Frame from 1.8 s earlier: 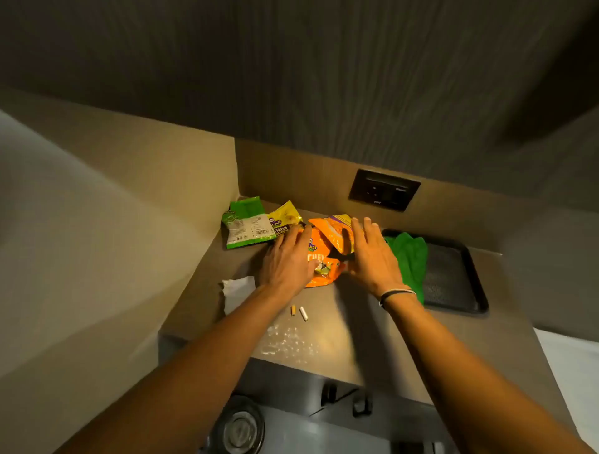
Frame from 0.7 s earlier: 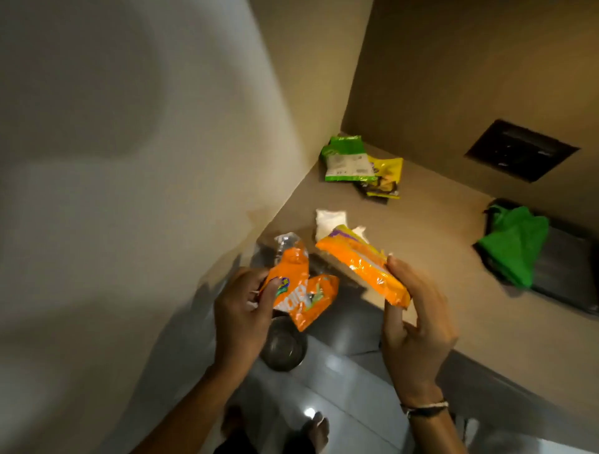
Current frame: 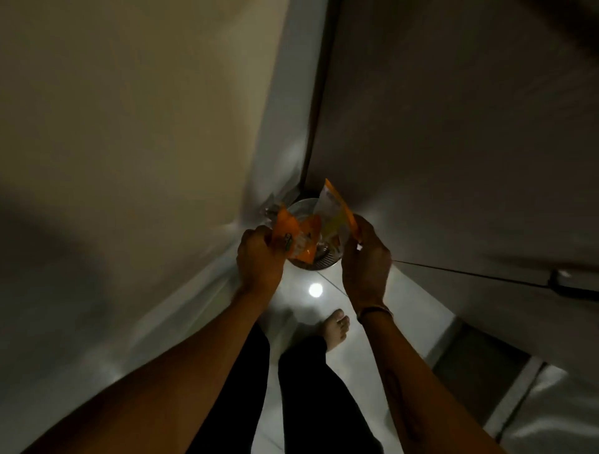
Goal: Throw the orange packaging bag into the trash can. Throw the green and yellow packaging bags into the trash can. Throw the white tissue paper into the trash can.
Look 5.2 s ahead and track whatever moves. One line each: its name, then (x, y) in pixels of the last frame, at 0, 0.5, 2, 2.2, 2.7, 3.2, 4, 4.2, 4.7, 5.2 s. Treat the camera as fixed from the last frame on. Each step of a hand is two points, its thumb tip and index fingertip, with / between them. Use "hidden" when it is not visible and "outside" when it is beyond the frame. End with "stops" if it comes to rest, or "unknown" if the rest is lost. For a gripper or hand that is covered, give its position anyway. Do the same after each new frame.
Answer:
orange snack bag with purple and yellow trim: (335, 215) (314, 235) (307, 234) stops
green and white snack bag: hidden hidden outside outside hidden (296, 230) (325, 240) stops
yellow banana wafer bag: hidden hidden outside outside hidden (333, 239) (333, 251) stops
left hand: (283, 236)/(274, 245) (301, 240)/(297, 233) outside outside (325, 108)/(341, 63) (282, 270)/(284, 253) (321, 290)/(305, 231) (350, 291)/(306, 170) unknown
right hand: (349, 232)/(353, 216) (329, 257)/(339, 232) outside outside unknown

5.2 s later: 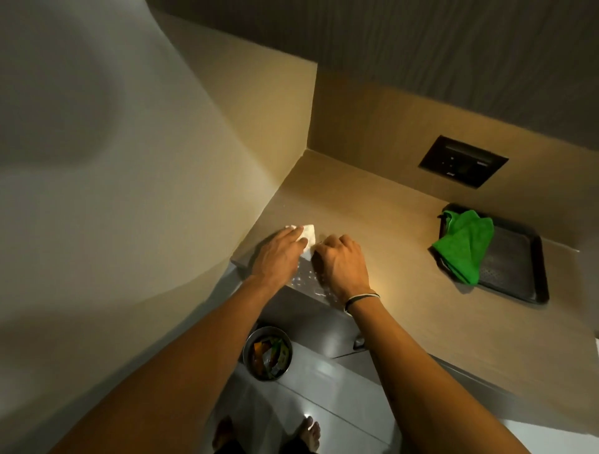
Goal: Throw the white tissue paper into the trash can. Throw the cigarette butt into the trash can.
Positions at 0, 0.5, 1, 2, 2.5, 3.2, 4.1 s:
flat white tissue: (306, 240) (250, 312) (263, 357) hidden hidden hidden hidden
small crumpled white tissue: (298, 292) (270, 337) hidden hidden hidden hidden hidden
left hand: (295, 258)/(305, 238) (232, 330)/(235, 321) (259, 361)/(258, 357) (274, 340)/(267, 304) (343, 280)/(343, 250) (335, 266)/(337, 256) (264, 372)/(262, 363)
right hand: (320, 261)/(320, 253) (281, 356)/(276, 340) (275, 370)/(272, 361) (291, 346)/(309, 313) (353, 286)/(358, 263) (351, 277)/(352, 266) (275, 367)/(276, 362)

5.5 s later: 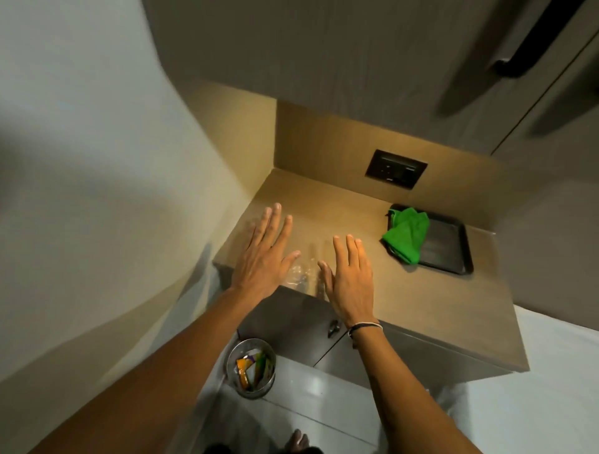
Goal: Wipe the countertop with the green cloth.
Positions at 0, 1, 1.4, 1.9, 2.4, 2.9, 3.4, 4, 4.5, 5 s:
green cloth: (406, 234) (406, 223) (407, 221) (298, 270) (259, 353) (265, 355) (261, 351) (283, 285) (330, 261) (316, 256)
round metal trash can: (251, 368) (251, 368) (251, 368) (251, 368) (251, 368) (253, 364) (240, 366) (246, 332) (263, 338) (259, 335)
left hand: (298, 253)/(285, 216) (351, 241)/(341, 219) (350, 237)/(340, 212) (272, 285)/(255, 257) (237, 376)/(222, 356) (236, 370)/(230, 369) (218, 370)/(213, 367) (217, 340)/(205, 323) (234, 347)/(225, 334) (231, 346)/(223, 332)
right hand: (326, 262)/(343, 241) (389, 226)/(402, 213) (406, 230)/(407, 212) (306, 296)/(304, 267) (268, 375)/(262, 351) (271, 374)/(264, 357) (266, 377)/(259, 349) (297, 298)/(293, 271) (331, 268)/(333, 249) (302, 268)/(320, 244)

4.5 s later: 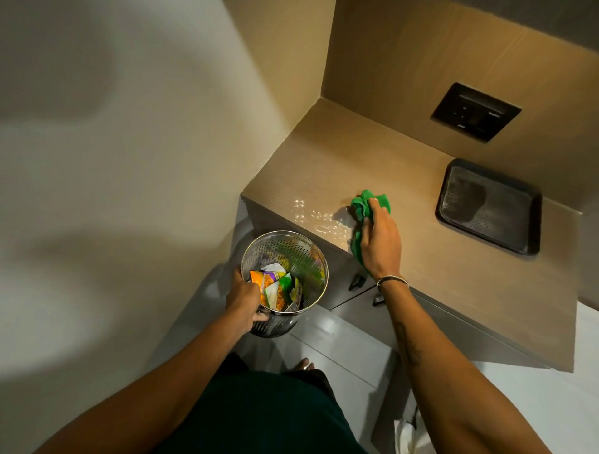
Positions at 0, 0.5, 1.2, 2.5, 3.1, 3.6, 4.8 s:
green cloth: (368, 213) (353, 206) (284, 201) (263, 179) (333, 207) (319, 204) (275, 305)
round metal trash can: (284, 278) (281, 275) (264, 267) (257, 258) (257, 258) (280, 274) (263, 311)
left hand: (255, 281)/(248, 267) (252, 280)/(246, 265) (235, 261)/(231, 255) (216, 263)/(223, 246) (222, 267)/(226, 252) (248, 276)/(249, 266) (245, 331)/(245, 313)
right hand: (367, 222)/(374, 201) (334, 216)/(359, 193) (288, 225)/(281, 197) (268, 192)/(264, 171) (346, 221)/(348, 195) (315, 224)/(317, 199) (278, 325)/(272, 305)

